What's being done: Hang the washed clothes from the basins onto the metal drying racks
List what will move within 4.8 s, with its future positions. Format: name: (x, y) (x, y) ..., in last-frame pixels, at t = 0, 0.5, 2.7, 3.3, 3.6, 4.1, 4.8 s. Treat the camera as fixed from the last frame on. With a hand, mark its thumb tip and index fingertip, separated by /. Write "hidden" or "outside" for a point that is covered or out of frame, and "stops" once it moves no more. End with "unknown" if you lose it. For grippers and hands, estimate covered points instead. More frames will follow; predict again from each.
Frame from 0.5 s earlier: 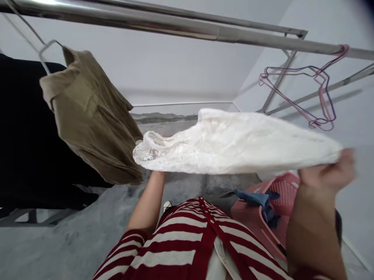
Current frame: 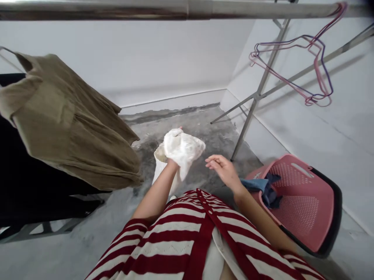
white lace top: (203, 144) (187, 151) hidden (194, 167) (194, 156) (204, 165) (199, 171)
purple hanger: (295, 66) (295, 66) (347, 87) (294, 157) (244, 172) (229, 168) (234, 173)
right hand: (210, 163)/(208, 158) (208, 141)/(205, 133) (334, 118)/(326, 119) (279, 180)/(284, 170) (247, 173)/(237, 169) (227, 160)/(223, 168) (218, 156)/(216, 148)

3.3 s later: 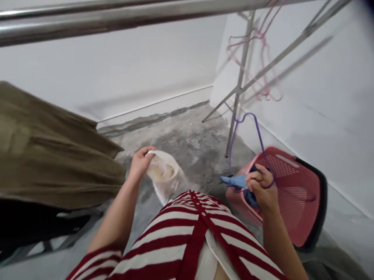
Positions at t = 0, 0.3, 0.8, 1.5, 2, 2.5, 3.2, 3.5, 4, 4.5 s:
white lace top: (165, 175) (165, 164) (169, 173) (165, 180) (146, 176) (160, 164) (177, 171) (171, 167) (166, 178) (161, 181)
purple hanger: (251, 156) (207, 176) (192, 174) (194, 180) (150, 153) (159, 153) (169, 158) (156, 152) (162, 162) (162, 149)
left hand: (155, 153)/(157, 150) (152, 141)/(153, 138) (172, 162)/(176, 154) (168, 171)/(172, 166) (120, 156)/(122, 154) (131, 158)/(132, 154) (146, 161)/(148, 155) (131, 160)/(133, 155) (139, 167)/(142, 159) (95, 168)/(101, 166)
right hand: (250, 178)/(255, 167) (214, 176)/(207, 172) (192, 164)/(191, 173) (192, 159)/(192, 151) (182, 155)/(183, 155) (201, 147)/(203, 145) (204, 158)/(202, 153) (222, 150)/(221, 145) (200, 162)/(200, 160) (198, 155)/(205, 155)

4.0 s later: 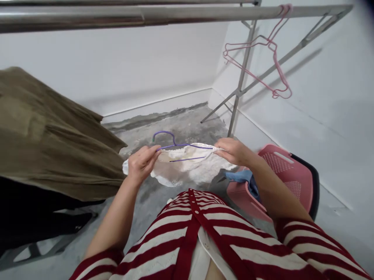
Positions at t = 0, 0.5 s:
purple hanger: (180, 151) (183, 138)
left hand: (160, 155)/(160, 148) (112, 157)/(115, 156)
right hand: (215, 152)/(214, 151) (216, 144)/(220, 145)

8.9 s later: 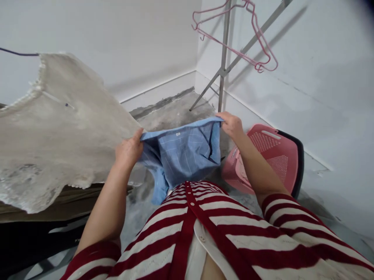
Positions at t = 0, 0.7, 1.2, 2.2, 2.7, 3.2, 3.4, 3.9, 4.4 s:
light blue collared shirt: (182, 154) (184, 159) (173, 176) (171, 169) (165, 147) (174, 140) (186, 152) (204, 151) (194, 152)
pink hanger: (235, 35) (235, 35) (237, 33) (256, 64) (221, 159) (224, 155) (225, 153) (262, 153) (231, 147)
left hand: (143, 143)/(141, 132) (155, 155)/(159, 145) (154, 167)/(158, 154) (149, 144)/(149, 133) (157, 111)/(153, 109) (185, 155)/(182, 145) (163, 146)/(158, 131) (157, 114)/(160, 111) (193, 134)/(186, 139)
right hand: (221, 124)/(212, 120) (225, 141)/(219, 138) (264, 66)/(263, 62) (238, 100)/(237, 96) (228, 151)/(222, 147) unknown

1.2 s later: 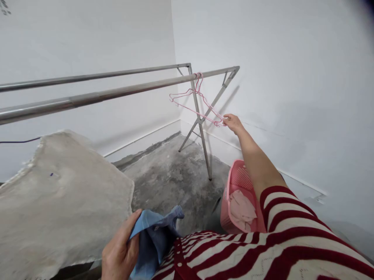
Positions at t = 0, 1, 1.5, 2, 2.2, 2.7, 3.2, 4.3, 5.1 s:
light blue collared shirt: (155, 237) (153, 228) (149, 201) (157, 191) (170, 203) (184, 201) (174, 203) (177, 190) (174, 190)
pink hanger: (198, 105) (211, 125) (196, 209) (200, 203) (201, 200) (227, 197) (207, 193) (170, 171) (150, 177)
left hand: (135, 229)/(138, 212) (131, 201)/(132, 188) (141, 166)/(138, 164) (168, 207)/(165, 195) (143, 202)/(139, 187) (139, 172)/(143, 167) (171, 186)/(167, 190) (138, 193)/(139, 184) (120, 193)/(122, 188)
right hand: (223, 119)/(222, 117) (208, 147)/(207, 143) (207, 196)/(202, 193) unknown

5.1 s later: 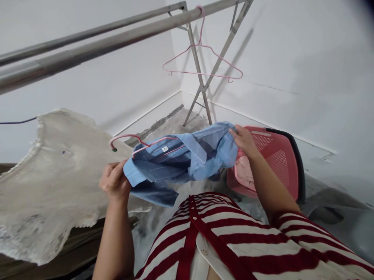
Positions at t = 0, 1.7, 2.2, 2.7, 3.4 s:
light blue collared shirt: (181, 159) (194, 156) (189, 167) (188, 169) (185, 168)
pink hanger: (155, 149) (210, 129) (204, 134) (184, 144) (185, 145)
left hand: (129, 165)/(130, 160) (110, 164)/(121, 163) (140, 165)/(137, 157) (157, 161)/(161, 158) (154, 165)/(154, 152)
right hand: (228, 133)/(227, 134) (225, 140)/(220, 135) (226, 139)/(220, 138) (212, 142)/(206, 144) (209, 143)/(202, 145)

